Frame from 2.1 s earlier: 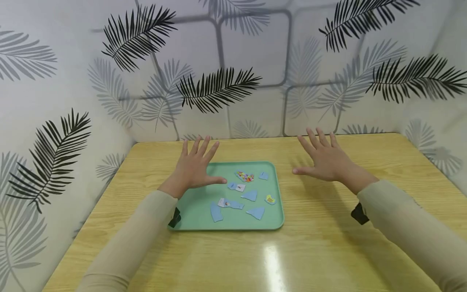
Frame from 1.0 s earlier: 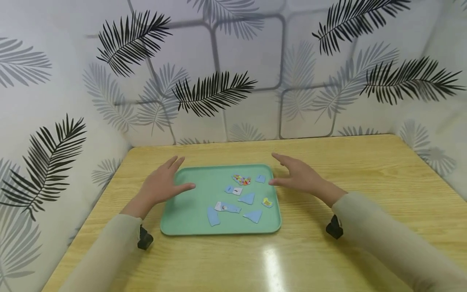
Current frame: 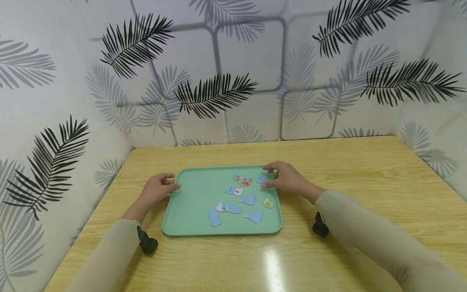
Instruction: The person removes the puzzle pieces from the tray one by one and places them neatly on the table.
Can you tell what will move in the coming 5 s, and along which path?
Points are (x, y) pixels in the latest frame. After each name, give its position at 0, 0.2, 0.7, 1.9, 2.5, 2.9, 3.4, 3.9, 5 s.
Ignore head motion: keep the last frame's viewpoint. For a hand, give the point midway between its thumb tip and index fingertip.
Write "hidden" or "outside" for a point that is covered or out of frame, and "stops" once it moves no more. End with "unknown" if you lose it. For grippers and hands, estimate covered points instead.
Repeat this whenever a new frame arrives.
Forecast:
small blue puzzle piece: (261, 179) (261, 179) (261, 179) (263, 179) (275, 164) (282, 156) (287, 153) stops
right hand: (261, 174) (261, 175) (259, 177) (261, 177) (271, 163) (279, 155) (284, 151) stops

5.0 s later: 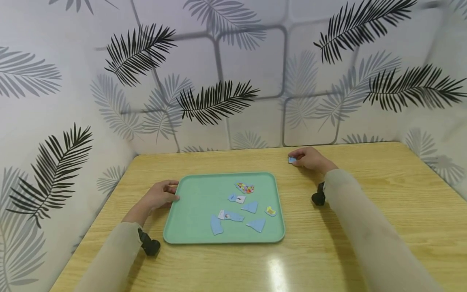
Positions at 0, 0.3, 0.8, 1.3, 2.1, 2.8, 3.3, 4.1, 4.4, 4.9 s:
small yellow-patterned puzzle piece: (271, 212) (271, 212) (271, 212) (271, 212) (271, 212) (271, 212) (271, 212) (271, 212) (271, 212) (273, 200)
right hand: (288, 159) (288, 159) (288, 159) (287, 155) (277, 164) (268, 191) (267, 202) (268, 207) (268, 207) (270, 197)

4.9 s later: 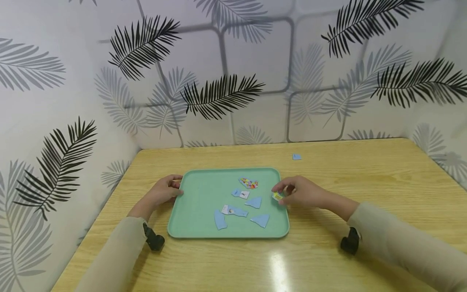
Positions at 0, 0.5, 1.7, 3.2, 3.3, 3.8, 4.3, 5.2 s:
small yellow-patterned puzzle piece: (277, 196) (284, 187) (298, 166) stops
right hand: (275, 193) (281, 184) (294, 163) (294, 163) (294, 163) (295, 162) (292, 163) (269, 172)

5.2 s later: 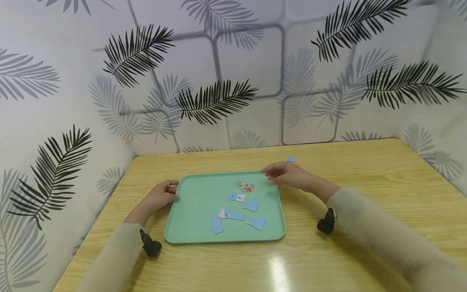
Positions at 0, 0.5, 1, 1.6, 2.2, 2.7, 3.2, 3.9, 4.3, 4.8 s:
multicolored patterned puzzle piece: (245, 187) (245, 187) (245, 187) (245, 187) (245, 186) (246, 185) (252, 178) (276, 172) (287, 173) (295, 175)
right hand: (265, 174) (254, 179) (248, 181) (245, 184) (244, 184) (245, 181) (250, 177) (273, 171) (284, 172) (293, 173)

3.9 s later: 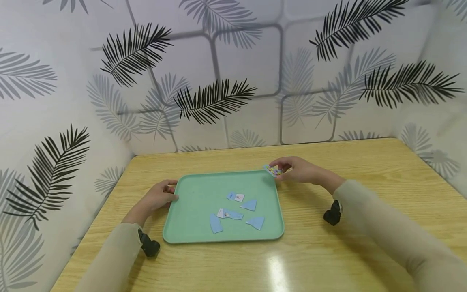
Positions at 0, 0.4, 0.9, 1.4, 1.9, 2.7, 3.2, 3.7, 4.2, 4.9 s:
multicolored patterned puzzle piece: (274, 171) (285, 173) (294, 174) (296, 174) stops
right hand: (272, 170) (282, 172) (292, 172) (293, 172) (294, 173) (294, 172) (294, 172) (294, 172) (294, 169) (272, 178)

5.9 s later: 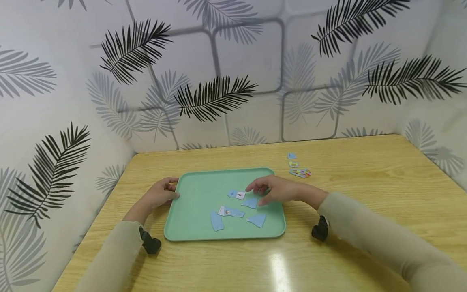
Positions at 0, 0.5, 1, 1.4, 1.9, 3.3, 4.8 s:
light blue triangular puzzle piece: (251, 203) (251, 203) (251, 203) (251, 203) (252, 203) (275, 187) (301, 183)
right hand: (252, 194) (250, 198) (250, 201) (250, 202) (251, 201) (271, 185) (296, 181)

